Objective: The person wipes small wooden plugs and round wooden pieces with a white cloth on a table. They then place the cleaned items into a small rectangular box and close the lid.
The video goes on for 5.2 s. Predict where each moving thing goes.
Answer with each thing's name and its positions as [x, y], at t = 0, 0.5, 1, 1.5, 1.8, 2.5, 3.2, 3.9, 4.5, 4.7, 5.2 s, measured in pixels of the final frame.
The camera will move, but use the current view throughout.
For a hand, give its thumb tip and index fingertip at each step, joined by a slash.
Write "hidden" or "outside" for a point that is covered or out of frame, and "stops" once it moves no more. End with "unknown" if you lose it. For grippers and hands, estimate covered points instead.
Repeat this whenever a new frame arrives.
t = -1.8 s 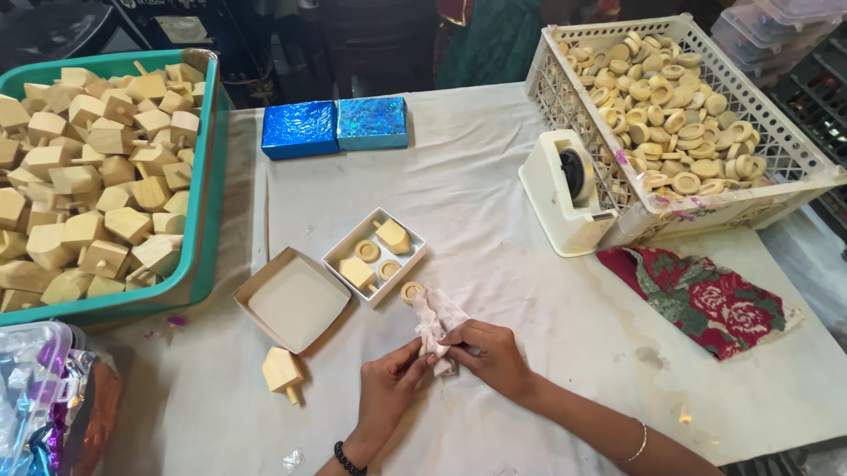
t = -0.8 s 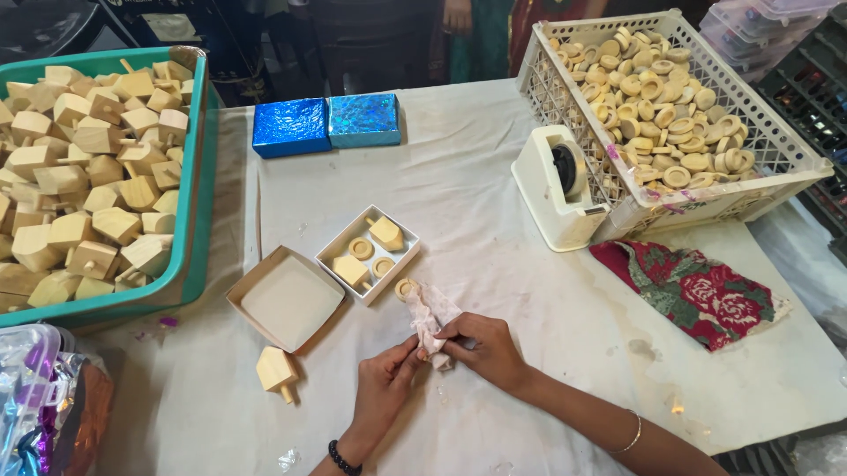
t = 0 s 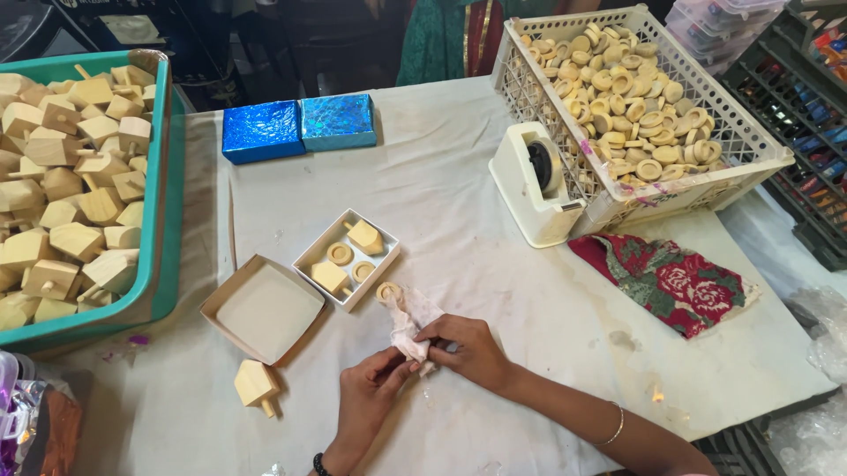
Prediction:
white cloth: [412, 332] [411, 329] [414, 344] [423, 344] [419, 344] [417, 346] [412, 350] [410, 348] [421, 344] [416, 340] [433, 326]
left hand: [413, 366]/[408, 350] [415, 364]/[411, 346] [416, 369]/[414, 351] [423, 367]/[420, 350] [414, 363]/[414, 348] [410, 362]/[410, 344] [411, 364]/[409, 347] [412, 368]/[408, 354] [417, 372]/[412, 349] [417, 372]/[411, 354] [380, 339]/[376, 319]
right hand: [428, 351]/[421, 336] [429, 348]/[420, 334] [431, 356]/[423, 342] [437, 356]/[429, 340] [429, 354]/[422, 339] [425, 356]/[421, 340] [424, 346]/[419, 332] [427, 346]/[419, 332] [436, 346]/[431, 334] [431, 355]/[433, 345] [449, 319]/[449, 310]

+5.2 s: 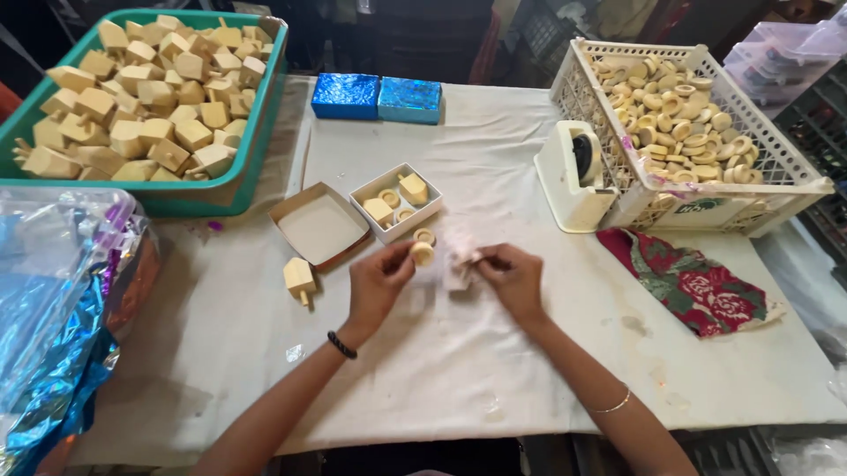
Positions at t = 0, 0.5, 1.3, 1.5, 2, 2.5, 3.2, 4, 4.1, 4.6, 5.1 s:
white cloth: [461, 263] [477, 254] [493, 286] [493, 286] [484, 273] [478, 255] [548, 240] stops
round wooden piece: [421, 253] [413, 232] [401, 205] [402, 204] [404, 209] [404, 209] [404, 209] [404, 209] [404, 209] [404, 209] hidden
small white rectangular box: [396, 202] [396, 202] [396, 202] [396, 202] [396, 202] [396, 202] [396, 202] [404, 205] [400, 209] [427, 225] [444, 251]
orange and red box lid: [320, 225] [320, 225] [320, 225] [320, 225] [320, 225] [331, 226] [402, 212] [446, 277] [446, 278] [484, 193] [452, 223]
left hand: [413, 257]/[413, 242] [403, 186]/[408, 179] [400, 188]/[409, 179] [402, 187]/[412, 177] [405, 170]/[405, 157] [354, 260]/[350, 252] [369, 263]/[373, 250] [397, 246]/[342, 190] [401, 246]/[341, 187] [413, 256]/[368, 185] [416, 278]/[381, 190]
right hand: [475, 262]/[477, 254] [501, 248]/[502, 240] [507, 269]/[506, 263] [505, 269]/[505, 262] [501, 264]/[500, 254] [500, 254]/[498, 254] [499, 241]/[514, 200] [495, 292]/[476, 260] [493, 298]/[472, 265] [504, 248]/[508, 209] [481, 259]/[483, 223]

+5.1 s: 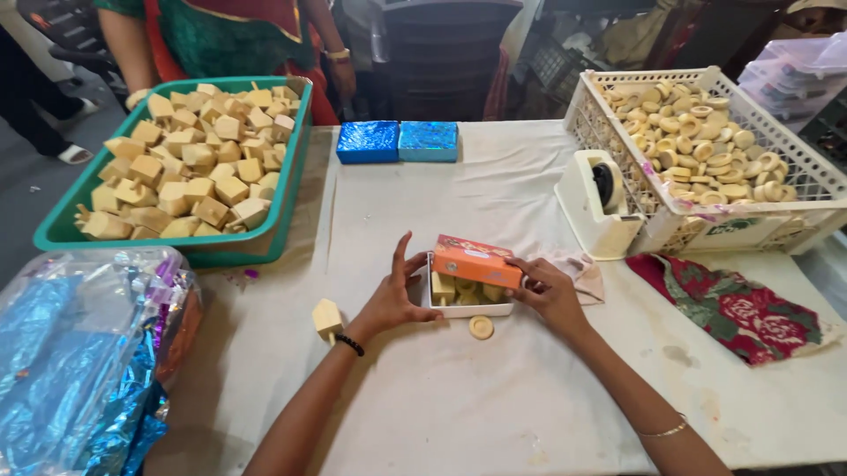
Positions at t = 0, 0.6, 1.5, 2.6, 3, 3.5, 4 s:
small white rectangular box: [470, 290] [468, 307] [462, 299] [465, 302] [464, 308] [464, 311] hidden
orange and red box lid: [476, 262] [475, 282] [463, 273] [468, 272] [467, 276] [466, 278] [462, 281]
left hand: [443, 318]/[405, 232] [447, 323]/[441, 260] [445, 319]/[435, 258] [446, 325]/[429, 247] [449, 329]/[433, 247] [448, 333]/[427, 242] [438, 342]/[444, 259]
right hand: [507, 296]/[507, 260] [514, 327]/[505, 288] [646, 354]/[623, 343] [500, 312]/[483, 257] [502, 315]/[479, 263] [503, 315]/[479, 269] [500, 319]/[475, 276]

